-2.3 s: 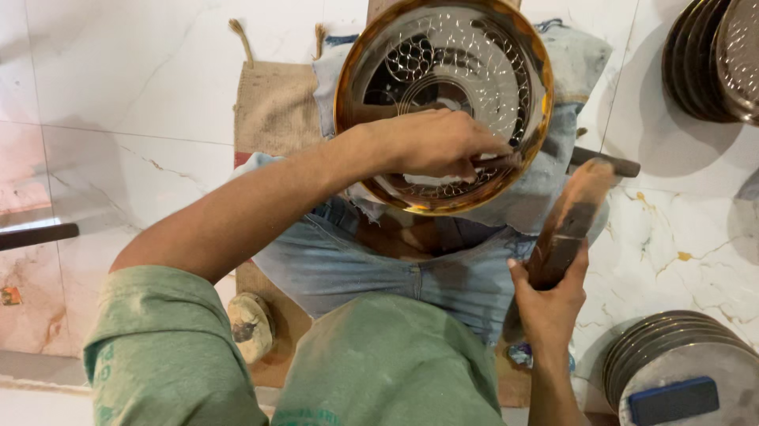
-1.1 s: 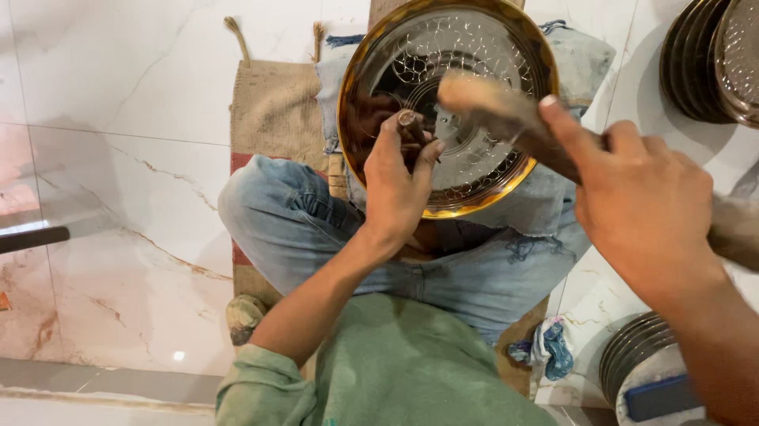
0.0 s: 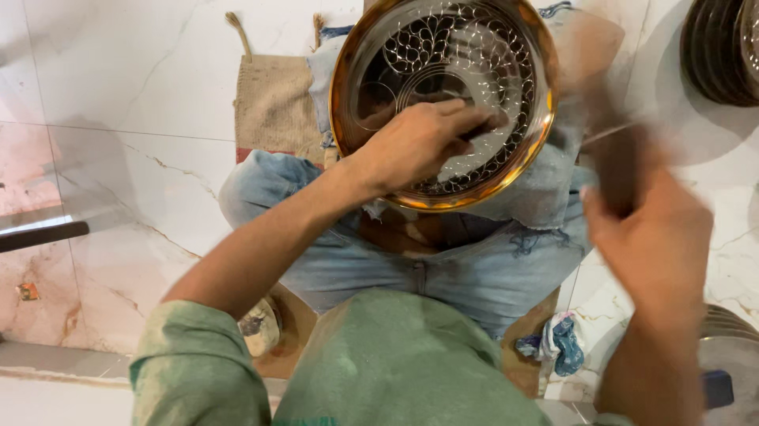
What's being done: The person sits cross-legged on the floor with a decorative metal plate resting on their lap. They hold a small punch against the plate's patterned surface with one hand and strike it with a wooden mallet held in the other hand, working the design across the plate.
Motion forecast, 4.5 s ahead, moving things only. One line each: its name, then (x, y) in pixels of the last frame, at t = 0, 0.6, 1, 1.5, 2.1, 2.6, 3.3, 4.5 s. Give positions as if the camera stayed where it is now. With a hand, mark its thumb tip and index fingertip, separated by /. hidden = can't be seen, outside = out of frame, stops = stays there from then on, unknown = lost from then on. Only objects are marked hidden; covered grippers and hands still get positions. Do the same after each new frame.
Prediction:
small metal punch: (480, 127) (497, 139) (499, 151) (461, 118) (412, 117) (425, 109) (481, 127) (338, 171)
wooden mallet stick: (614, 148) (577, 231) (574, 212) (583, 133) (590, 85) (561, 73) (594, 175) (556, 216)
left hand: (471, 152)/(499, 114) (469, 158)/(510, 139) (473, 167)/(515, 141) (457, 135)/(471, 108) (435, 129)/(414, 100) (440, 129)/(429, 99) (460, 146)/(494, 122) (353, 170)/(343, 160)
right hand: (583, 186)/(634, 130) (521, 248)/(594, 222) (541, 227)/(618, 198) (594, 165)/(611, 73) (583, 143)/(617, 46) (576, 149)/(571, 50) (591, 191)/(659, 138) (528, 232)/(570, 207)

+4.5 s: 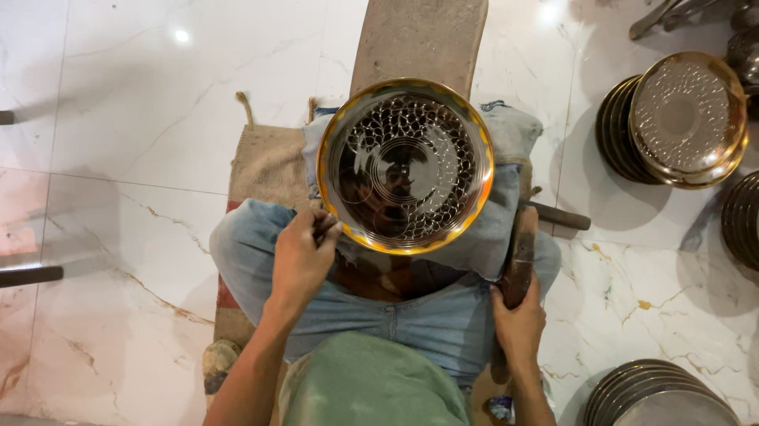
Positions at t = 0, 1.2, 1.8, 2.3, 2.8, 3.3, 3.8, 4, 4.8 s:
small metal punch: (319, 222) (177, 224) (231, 209) (308, 188) (336, 188) (387, 169) (442, 192) (444, 198) (374, 203)
wooden mallet stick: (517, 272) (508, 285) (517, 278) (525, 281) (529, 281) (581, 311) (536, 278) (539, 259) (478, 197)
left hand: (333, 222)/(324, 214) (203, 217)/(172, 177) (253, 222)/(214, 175) (304, 193)/(308, 165) (346, 188)/(336, 171) (383, 185)/(381, 158) (428, 215)/(453, 182) (429, 222)/(457, 189) (393, 198)/(374, 191)
right hand: (493, 287)/(528, 264) (486, 296)/(515, 276) (497, 288)/(517, 274) (501, 286)/(529, 267) (503, 290)/(537, 271) (517, 296)/(577, 285) (490, 303)/(530, 274) (506, 289)/(571, 247) (489, 205)/(413, 151)

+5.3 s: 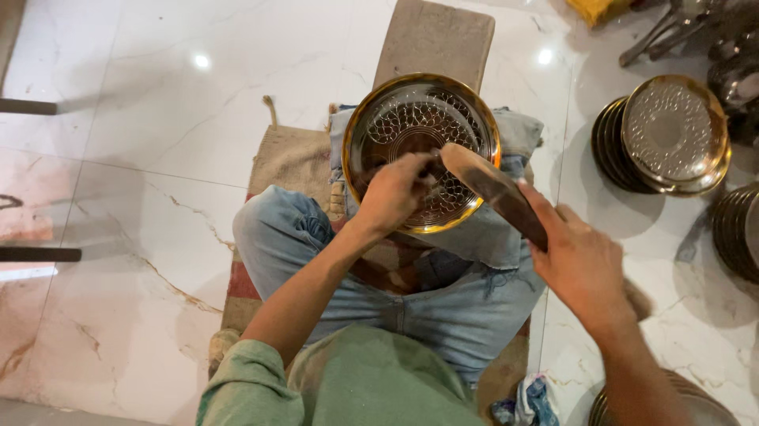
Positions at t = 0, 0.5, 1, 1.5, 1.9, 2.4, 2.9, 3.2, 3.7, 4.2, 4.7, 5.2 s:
small metal punch: (427, 166) (296, 216) (298, 183) (398, 118) (344, 121) (463, 197) (464, 218) (454, 202) (394, 189) (384, 190) (381, 198) (405, 173)
wooden mallet stick: (534, 222) (530, 234) (538, 239) (541, 251) (544, 260) (528, 292) (579, 288) (538, 248) (489, 159) (509, 166) (489, 165) (503, 158)
left hand: (427, 179)/(428, 154) (325, 219)/(303, 200) (352, 205)/(318, 175) (419, 148)/(408, 114) (368, 138)/(358, 115) (449, 212)/(480, 184) (442, 226)/(477, 212) (439, 218)/(466, 193) (409, 193)/(397, 176) (403, 194)/(384, 183) (402, 194)/(383, 180) (415, 188)/(408, 179)
right hand: (536, 245)/(532, 181) (503, 244)/(539, 204) (507, 255)/(532, 224) (511, 271)/(542, 244) (513, 275)/(547, 251) (490, 313)/(543, 281) (508, 290)/(571, 270) (519, 275)/(553, 229) (508, 187)/(455, 118) (524, 171)/(468, 129) (478, 158)/(408, 113) (545, 191)/(484, 134)

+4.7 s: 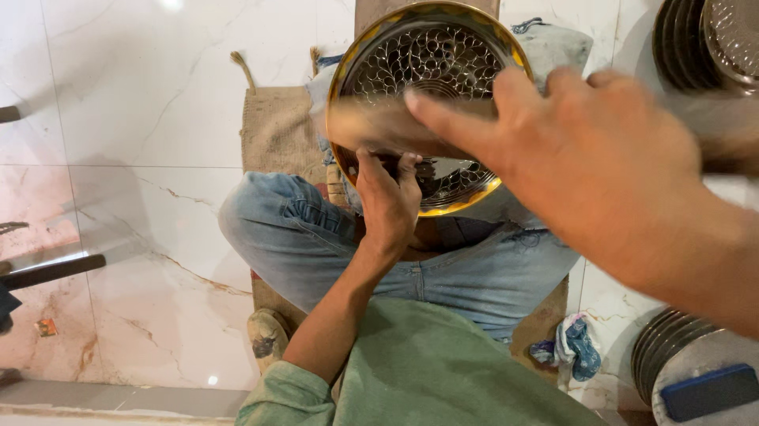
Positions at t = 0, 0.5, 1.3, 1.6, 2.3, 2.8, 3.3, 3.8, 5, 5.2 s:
small metal punch: (391, 163) (415, 128) (465, 135) (471, 147) (404, 147) (396, 154) (396, 149) (461, 144) (486, 162) (482, 161)
wooden mallet stick: (522, 133) (539, 107) (602, 191) (646, 196) (524, 117) (558, 137) (500, 117) (600, 138) (631, 235) (584, 211)
left hand: (414, 154)/(389, 141) (429, 145)/(420, 135) (461, 160)/(470, 118) (459, 171)/(483, 134) (420, 161)/(404, 141) (416, 160)/(397, 149) (419, 158)/(405, 147) (457, 166)/(464, 136) (460, 182)/(502, 151) (462, 179)/(501, 149)
right hand: (506, 121)/(407, 73) (596, 144)/(513, 79) (554, 229)/(619, 177) (580, 207)/(674, 161) (541, 146)/(492, 61) (558, 138)/(478, 92) (546, 130)/(460, 63) (582, 192)/(615, 115) (562, 243)/(665, 221) (555, 237)/(617, 196)

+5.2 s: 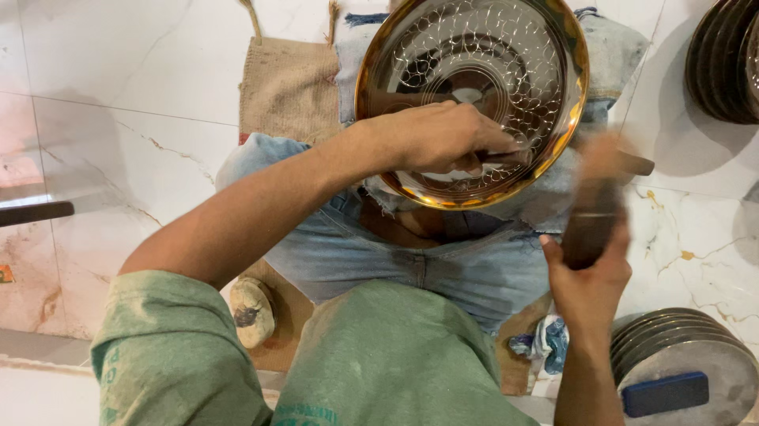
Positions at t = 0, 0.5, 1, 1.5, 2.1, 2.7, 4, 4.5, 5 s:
small metal punch: (500, 155) (461, 121) (413, 128) (414, 139) (417, 134) (473, 126) (517, 125) (519, 149) (517, 116)
wooden mallet stick: (593, 219) (589, 133) (528, 112) (567, 128) (545, 121) (608, 153) (603, 194) (623, 231) (674, 205)
left hand: (477, 171)/(523, 145) (458, 143)/(469, 105) (433, 144)/(417, 134) (440, 146)/(415, 132) (439, 142)/(424, 141) (472, 150)/(483, 118) (485, 145)/(535, 119) (486, 159)/(532, 144) (503, 141)/(535, 102)
right hand: (556, 239)/(632, 209) (613, 171)/(623, 76) (587, 141)/(494, 64) (589, 141)/(513, 75) (586, 128)/(500, 66) (615, 178)/(636, 101) (583, 227)/(669, 173) (543, 246)/(609, 216) (583, 222)/(709, 192)

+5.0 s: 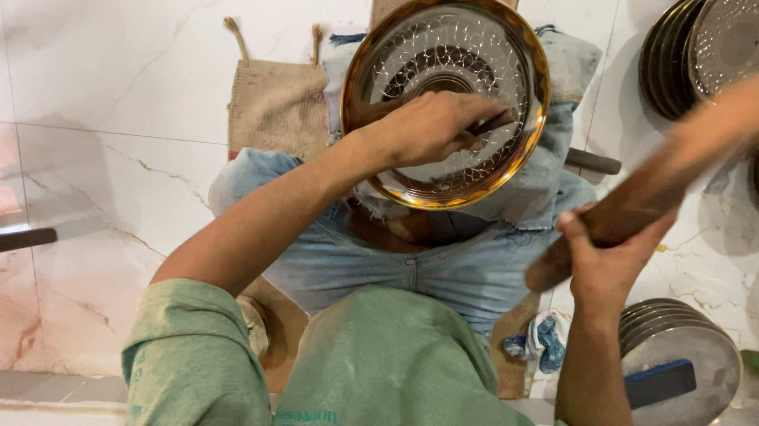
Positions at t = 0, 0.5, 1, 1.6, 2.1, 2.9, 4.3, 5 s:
small metal punch: (492, 122) (457, 111) (494, 154) (494, 136) (457, 112) (451, 111) (484, 137) (401, 116)
wooden mallet stick: (640, 195) (583, 144) (610, 215) (614, 220) (576, 138) (599, 120) (582, 187) (482, 81)
left hand: (482, 146)/(508, 108) (462, 136)/(471, 101) (472, 167)/(514, 148) (467, 154)/(509, 125) (451, 133)/(464, 102) (453, 137)/(461, 103) (463, 156)/(497, 131) (415, 130)/(401, 116)
right hand: (562, 217)/(670, 181) (592, 177)/(631, 91) (534, 233)/(597, 207) (544, 239)/(630, 217) (600, 190)/(585, 116) (585, 174)/(636, 89) (542, 221)/(598, 176) (521, 142)/(493, 13)

